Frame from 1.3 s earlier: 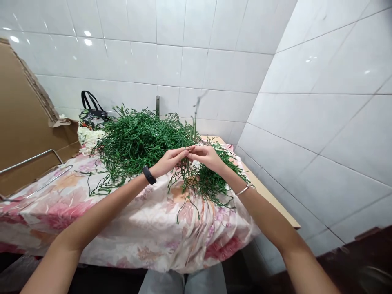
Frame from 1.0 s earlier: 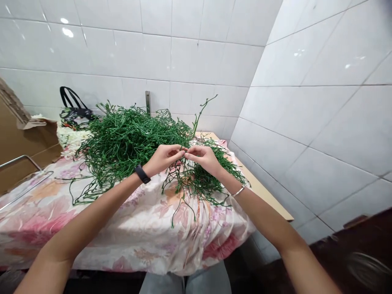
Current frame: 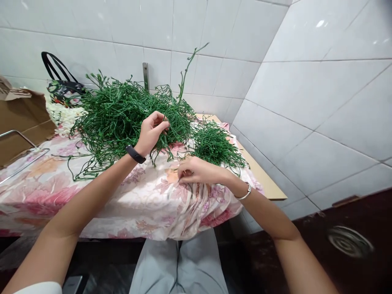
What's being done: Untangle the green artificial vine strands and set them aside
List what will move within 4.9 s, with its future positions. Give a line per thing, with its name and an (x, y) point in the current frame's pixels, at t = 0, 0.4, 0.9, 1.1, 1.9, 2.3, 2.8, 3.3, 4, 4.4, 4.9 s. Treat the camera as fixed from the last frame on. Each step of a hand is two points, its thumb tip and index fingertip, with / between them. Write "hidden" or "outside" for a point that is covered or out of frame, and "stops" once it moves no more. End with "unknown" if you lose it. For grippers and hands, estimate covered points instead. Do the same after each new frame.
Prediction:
long branching green artificial vine strand: (171, 117) (173, 113) (187, 135) (187, 139) (160, 110) (165, 127) (180, 135) (185, 132) (181, 142) (180, 143) (185, 127)
left hand: (169, 124)/(166, 123) (172, 123)/(171, 124) (182, 134)/(181, 135) (182, 138)/(183, 139) (167, 120)/(174, 125) (175, 126)/(185, 122) (183, 136)/(185, 139) (181, 137)/(171, 144) (179, 137)/(170, 146) (178, 136)/(170, 145) (182, 130)/(172, 141)
right hand: (181, 181)/(181, 178) (209, 124)/(213, 123) (181, 139)/(184, 140) (184, 139)/(187, 142) (213, 118)/(216, 125) (198, 123)/(198, 129) (182, 140)/(181, 143) (185, 139)/(187, 142) (182, 138)/(184, 144) (181, 137)/(183, 143) (185, 126)/(185, 132)

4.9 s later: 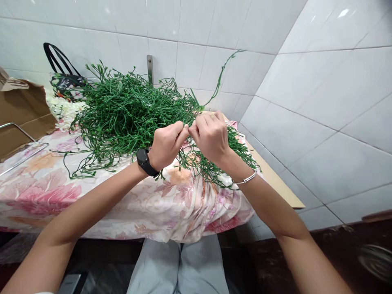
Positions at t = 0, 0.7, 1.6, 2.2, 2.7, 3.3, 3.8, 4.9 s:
long branching green artificial vine strand: (191, 123) (175, 97) (169, 113) (175, 118) (179, 130) (174, 127) (172, 137) (194, 131)
left hand: (188, 126)/(176, 138) (182, 100)/(184, 119) (180, 119)/(188, 120) (187, 126)/(194, 125) (191, 135)/(193, 131) (186, 137)/(187, 137) (192, 140)/(188, 133) (180, 142)/(181, 134)
right hand: (192, 121)/(191, 129) (232, 113)/(239, 120) (234, 105)/(230, 114) (194, 130)/(198, 135) (187, 138)/(189, 139) (189, 137)/(191, 137) (189, 137)/(192, 131) (191, 134)/(186, 128)

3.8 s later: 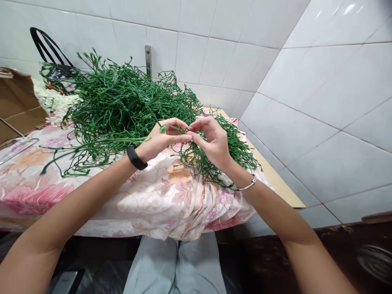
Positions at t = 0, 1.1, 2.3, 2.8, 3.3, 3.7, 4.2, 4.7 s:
long branching green artificial vine strand: (171, 134) (195, 128) (195, 138) (197, 131) (176, 101) (175, 109) (192, 129) (186, 127)
left hand: (193, 138)/(189, 130) (180, 139)/(181, 130) (184, 138)/(184, 145) (192, 131)/(177, 141) (172, 111)/(167, 128) (176, 114)/(186, 119) (188, 131)/(192, 129) (183, 131)/(180, 132)
right hand: (190, 134)/(193, 127) (192, 131)/(186, 125) (193, 137)/(187, 139) (192, 134)/(197, 141) (243, 101)/(236, 107) (223, 111)/(221, 107) (187, 136)/(187, 139) (191, 138)/(184, 136)

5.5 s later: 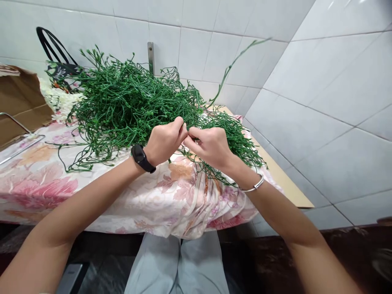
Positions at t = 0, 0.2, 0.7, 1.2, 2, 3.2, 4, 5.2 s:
long branching green artificial vine strand: (192, 123) (173, 101) (191, 132) (198, 128) (195, 132) (181, 113) (189, 117) (188, 127)
left hand: (186, 125)/(180, 134) (178, 108)/(174, 119) (195, 146)/(182, 143) (190, 136)/(178, 142) (189, 132)/(184, 125) (184, 119)/(186, 135) (181, 116)/(194, 114) (191, 136)/(189, 129)
right hand: (187, 135)/(196, 145) (185, 136)/(192, 145) (191, 141)/(193, 141) (198, 132)/(200, 139) (197, 134)/(194, 134) (231, 108)/(226, 109) (184, 141)/(187, 144) (194, 130)/(189, 129)

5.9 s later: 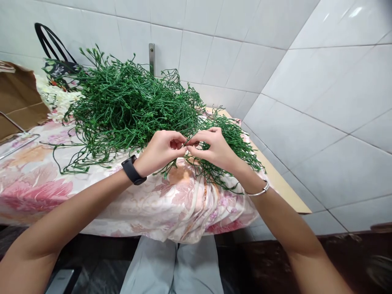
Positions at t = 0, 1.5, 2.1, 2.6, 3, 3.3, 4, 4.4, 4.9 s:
long branching green artificial vine strand: (187, 143) (187, 131) (191, 135) (191, 141) (182, 117) (181, 132) (189, 145) stops
left hand: (189, 148)/(187, 147) (194, 138)/(187, 143) (194, 146)/(188, 146) (192, 148)/(184, 153) (180, 125)/(177, 132) (184, 126)/(186, 131) (194, 148)/(190, 144) (191, 149)/(188, 151) (189, 146)/(182, 151)
right hand: (189, 148)/(188, 148) (188, 145)/(188, 147) (192, 143)/(195, 150) (194, 149)/(195, 157) (217, 120)/(214, 132) (219, 118)/(225, 119) (193, 147)/(194, 149) (197, 148)/(196, 150) (190, 148)/(199, 155)

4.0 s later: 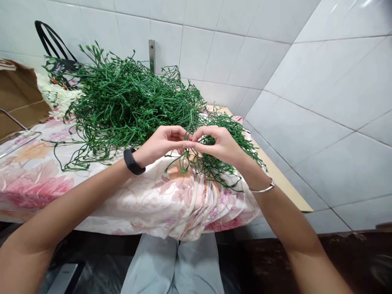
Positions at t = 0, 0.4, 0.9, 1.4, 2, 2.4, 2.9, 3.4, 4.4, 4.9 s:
long branching green artificial vine strand: (189, 141) (192, 139) (188, 140) (178, 119) (186, 131) (190, 118) (194, 136) (200, 132) (182, 127) (183, 132)
left hand: (194, 145)/(191, 141) (192, 146)/(188, 148) (189, 143)/(182, 148) (181, 125)/(179, 129) (188, 133)/(187, 133) (189, 133)/(190, 131) (192, 148)/(192, 145) (190, 141)/(189, 144) (188, 133)/(181, 135) (190, 132)/(181, 136)
right hand: (193, 144)/(194, 145) (197, 145)/(196, 146) (190, 144)/(199, 152) (228, 115)/(229, 122) (204, 123)/(190, 137) (229, 114)/(192, 143) (193, 148)/(194, 149) (192, 141)/(198, 151) (196, 136)/(193, 129) (189, 141)/(191, 149)

